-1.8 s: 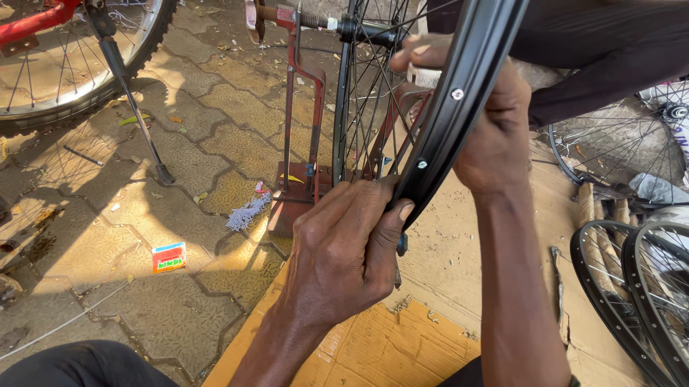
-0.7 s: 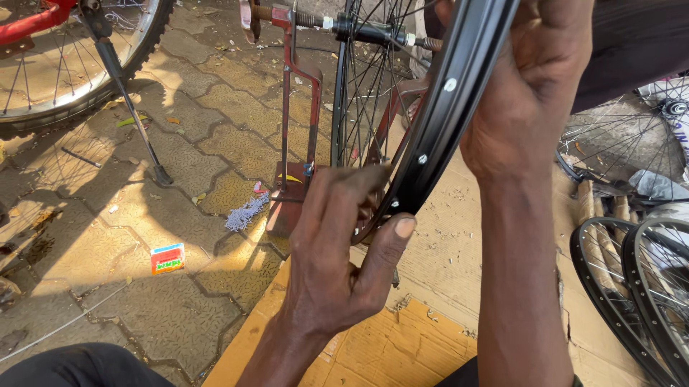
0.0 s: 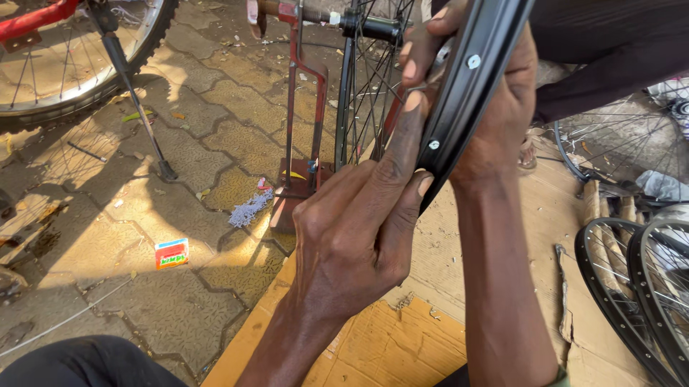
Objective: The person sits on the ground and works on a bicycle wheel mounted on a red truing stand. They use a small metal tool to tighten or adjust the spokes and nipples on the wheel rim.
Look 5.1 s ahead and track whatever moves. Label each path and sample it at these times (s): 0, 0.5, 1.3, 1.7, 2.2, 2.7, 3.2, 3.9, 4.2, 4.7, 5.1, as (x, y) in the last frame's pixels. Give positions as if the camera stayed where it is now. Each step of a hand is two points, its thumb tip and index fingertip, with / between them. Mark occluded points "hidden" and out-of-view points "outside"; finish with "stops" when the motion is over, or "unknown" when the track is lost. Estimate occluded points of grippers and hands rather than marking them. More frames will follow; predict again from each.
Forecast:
round metal spoke wrench: (437, 67) (442, 45) (439, 58) (440, 87) (437, 64) (426, 67) (432, 67) (433, 77) (434, 61) (438, 47) (436, 66)
left hand: (421, 177)/(411, 107) (411, 183)/(404, 116) (427, 201)/(381, 124) (404, 206)/(398, 144) (416, 179)/(409, 111) (407, 184)/(403, 115) (407, 190)/(401, 120) (404, 201)/(393, 132) (405, 185)/(400, 112) stops
right hand: (475, 42)/(449, 35) (397, 44)/(467, 80) (418, 80)/(467, 72) (437, 108)/(475, 72) (442, 78)/(428, 50) (397, 72)/(476, 80) (421, 113)/(467, 113) (439, 116)/(446, 79) (462, 48)/(419, 53) (419, 52)/(451, 60) (427, 90)/(461, 87)

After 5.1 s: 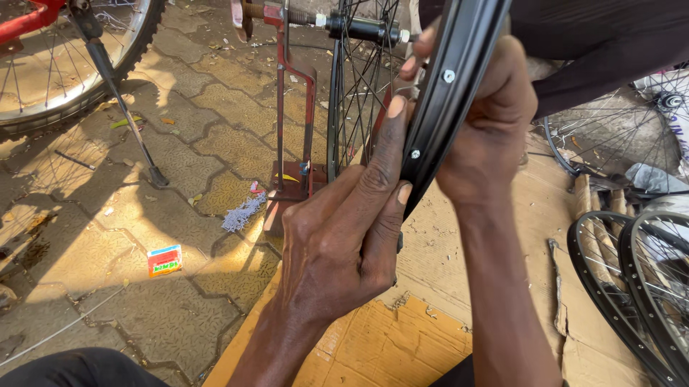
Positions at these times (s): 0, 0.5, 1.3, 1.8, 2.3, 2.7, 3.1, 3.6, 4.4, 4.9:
black spoked bicycle wheel: (416, 90) (410, 96) (398, 115) (401, 117) (395, 127) (367, 141) (353, 137) stops
round metal spoke wrench: (422, 65) (410, 175) (401, 264) (402, 261) (404, 263) stops
left hand: (398, 183)/(389, 109) (398, 190)/(389, 110) (306, 172)/(323, 178) (317, 201)/(320, 193) (337, 183)/(344, 172) (393, 210)/(381, 187) (412, 227)/(383, 197) (422, 223)/(390, 204) (382, 190)/(383, 195) (360, 167)/(374, 132)
right hand: (414, 90)/(448, 85) (421, 119)/(445, 122) (384, 283)/(398, 278) (385, 281)/(401, 275) stops

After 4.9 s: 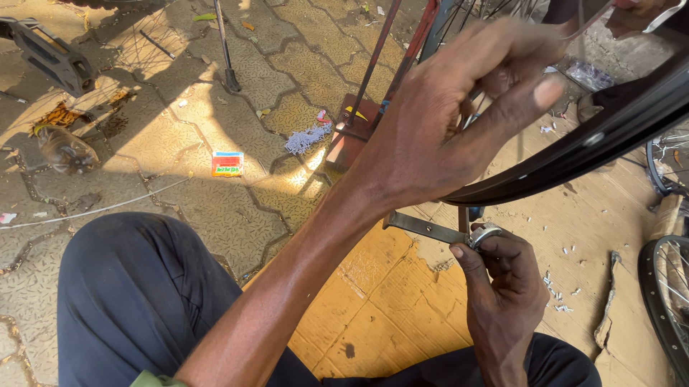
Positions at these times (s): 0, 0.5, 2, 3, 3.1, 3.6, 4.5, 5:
black spoked bicycle wheel: (544, 65) (532, 75) (525, 81) (523, 76) (525, 76) (563, 75) (483, 57) (570, 45)
round metal spoke wrench: (486, 234) (486, 235) (486, 234) (483, 233) (484, 233) (483, 233) (507, 194) (532, 136)
left hand: (548, 101)/(553, 70) (468, 120)/(460, 152) (455, 103)/(448, 128) (560, 84)/(576, 64) (552, 97)/(561, 80) (512, 104)/(527, 78) (421, 192)/(424, 181) (463, 199)/(471, 164)
right hand: (459, 251)/(477, 246) (460, 251)/(479, 247) (460, 251)/(478, 246) (459, 249)/(476, 243) (459, 248)/(477, 243) (459, 249)/(476, 243) (488, 211)/(522, 178) (495, 188)/(528, 144)

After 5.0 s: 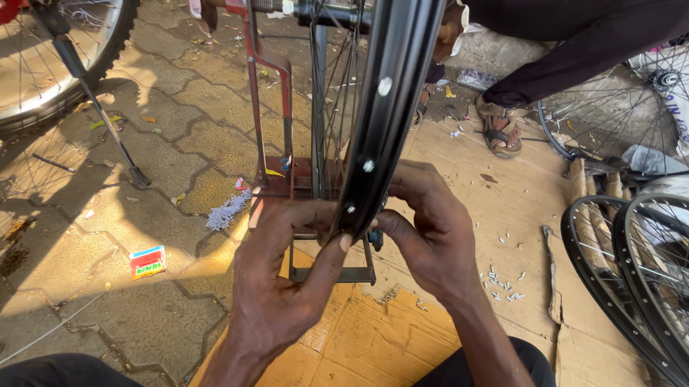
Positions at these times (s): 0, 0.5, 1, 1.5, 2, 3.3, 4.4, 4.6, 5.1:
black spoked bicycle wheel: (371, 97) (362, 88) (343, 83) (344, 89) (351, 97) (355, 92) (349, 93) (345, 97) (341, 102)
round metal spoke wrench: (373, 174) (349, 101) (351, 38) (364, 25) (431, 51) (359, 53) (366, 46) (357, 56) (356, 72)
left hand: (338, 243)/(332, 212) (350, 212)/(324, 137) (344, 171)/(321, 74) (352, 172)/(326, 82) (358, 180)/(302, 79) (354, 197)/(332, 122) (349, 184)/(324, 112) (350, 190)/(328, 115) (350, 187)/(327, 107)
right hand: (372, 221)/(379, 178) (371, 115)/(356, 91) (347, 69)/(385, 26) (361, 61)/(390, 55) (380, 81)/(423, 62) (362, 82)/(393, 67) (352, 49)/(399, 57) (332, 68)/(388, 67) (347, 98)/(382, 86)

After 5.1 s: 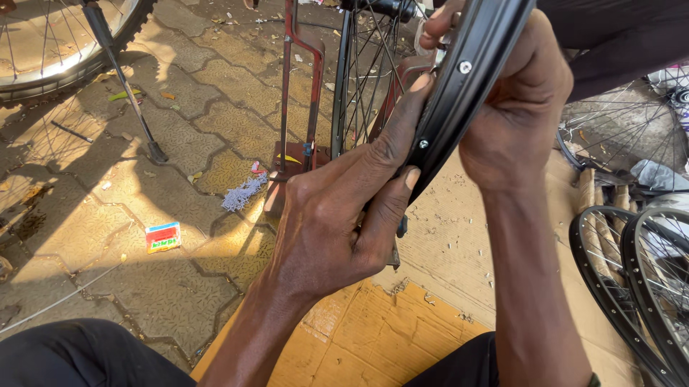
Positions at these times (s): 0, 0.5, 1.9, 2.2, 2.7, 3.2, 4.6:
black spoked bicycle wheel: (425, 81) (420, 93) (416, 115) (417, 117) (419, 116) (419, 116) (431, 110)
round metal spoke wrench: (439, 52) (425, 234) (409, 247) stops
left hand: (416, 169)/(415, 84) (415, 189)/(417, 119) (316, 188)/(311, 204) (317, 187)/(312, 207) (318, 188)/(316, 204) (316, 190)/(316, 202) (353, 131)/(378, 101)
right hand: (424, 78)/(464, 68) (411, 246)/(423, 241) (392, 266)/(401, 254) stops

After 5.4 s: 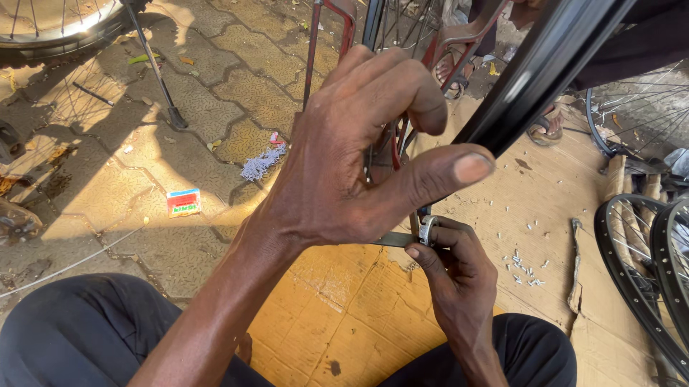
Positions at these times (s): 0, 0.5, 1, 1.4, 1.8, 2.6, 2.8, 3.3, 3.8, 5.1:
black spoked bicycle wheel: (482, 75) (476, 74) (472, 74) (479, 74) (487, 70) (414, 84) (413, 82) (424, 69) (432, 65) (487, 24)
round metal spoke wrench: (427, 229) (425, 230) (427, 228) (428, 228) (427, 228) (463, 205) (459, 204) (462, 165) (468, 147) outside
left hand: (469, 180)/(422, 154) (452, 192)/(406, 193) (459, 121)/(437, 128) (494, 149)/(438, 146) (500, 122)/(466, 130) (376, 216)/(376, 195) (379, 215)/(383, 195) (376, 209)/(377, 196) (376, 210)/(380, 193) (451, 144)/(439, 73)
right hand: (413, 251)/(421, 238) (412, 251)/(420, 238) (413, 248)/(421, 237) (413, 248)/(421, 236) (416, 246)/(422, 236) (448, 222)/(474, 188) (443, 224)/(473, 186) (442, 193)/(476, 146) (449, 171)/(487, 122) outside

